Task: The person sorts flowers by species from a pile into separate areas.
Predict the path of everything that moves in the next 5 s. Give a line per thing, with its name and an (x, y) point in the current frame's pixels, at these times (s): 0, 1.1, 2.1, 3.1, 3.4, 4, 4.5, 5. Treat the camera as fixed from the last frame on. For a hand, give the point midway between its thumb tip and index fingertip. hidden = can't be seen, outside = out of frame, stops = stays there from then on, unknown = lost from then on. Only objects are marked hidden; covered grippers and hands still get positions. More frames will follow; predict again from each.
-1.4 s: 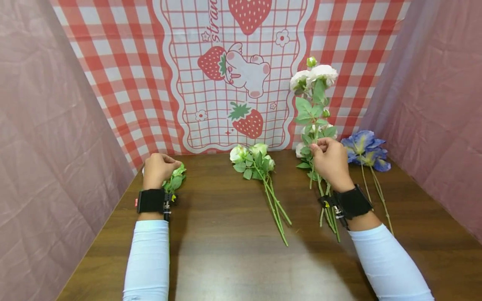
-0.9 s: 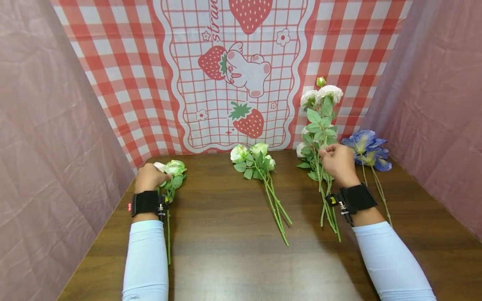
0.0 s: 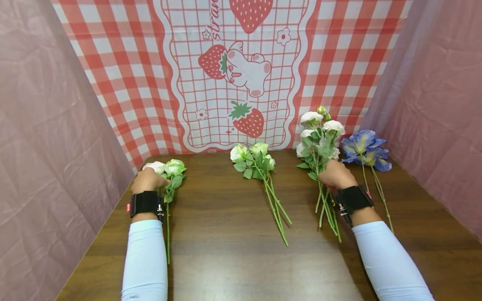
light green rose: (172, 186) (172, 186) (174, 185) (172, 173) (171, 166) (191, 152) (209, 147) (234, 145)
left hand: (166, 178) (173, 194) (171, 193) (171, 175) (171, 170) (188, 157) (209, 153) (237, 151)
right hand: (329, 180) (325, 175) (327, 170) (330, 162) (330, 158) (322, 145) (306, 150) (285, 163)

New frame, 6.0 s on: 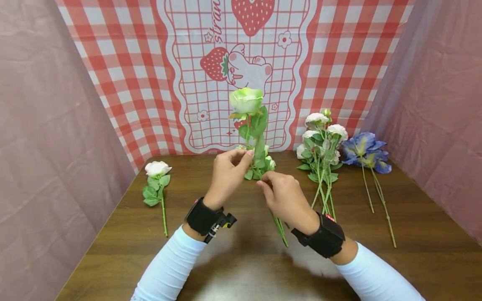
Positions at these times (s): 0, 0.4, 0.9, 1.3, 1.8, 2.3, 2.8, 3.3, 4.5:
light green rose: (251, 146) (258, 144) (259, 144) (259, 145) (259, 145) (256, 145) (249, 145) (250, 145) (264, 162)
left hand: (258, 154) (259, 157) (273, 164) (272, 165) (271, 165) (268, 162) (262, 159) (262, 158) (201, 165)
right hand: (263, 184) (267, 178) (267, 177) (265, 179) (263, 180) (262, 181) (259, 187) (259, 192) (278, 188)

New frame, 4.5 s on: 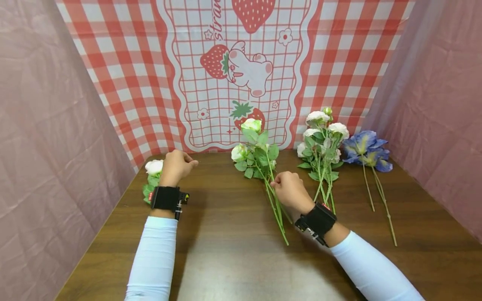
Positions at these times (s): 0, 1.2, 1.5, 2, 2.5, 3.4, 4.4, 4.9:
white rose: (152, 184) (162, 178) (163, 178) (163, 175) (162, 169) (180, 141) (249, 143) (256, 142)
left hand: (202, 163) (168, 188) (167, 191) (166, 187) (166, 185) (187, 154) (252, 156) (260, 159)
right hand: (279, 187) (275, 194) (276, 193) (276, 192) (277, 186) (275, 178) (257, 192) (260, 189)

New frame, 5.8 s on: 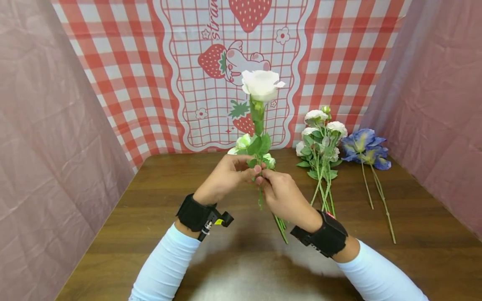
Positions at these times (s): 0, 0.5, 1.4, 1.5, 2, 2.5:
white rose: (259, 134) (261, 134) (260, 138) (267, 137) (294, 146) (300, 163)
left hand: (267, 167) (265, 170) (269, 170) (270, 170) (271, 176) (272, 178)
right hand: (261, 180) (259, 183) (266, 183) (271, 179) (304, 174) (307, 185)

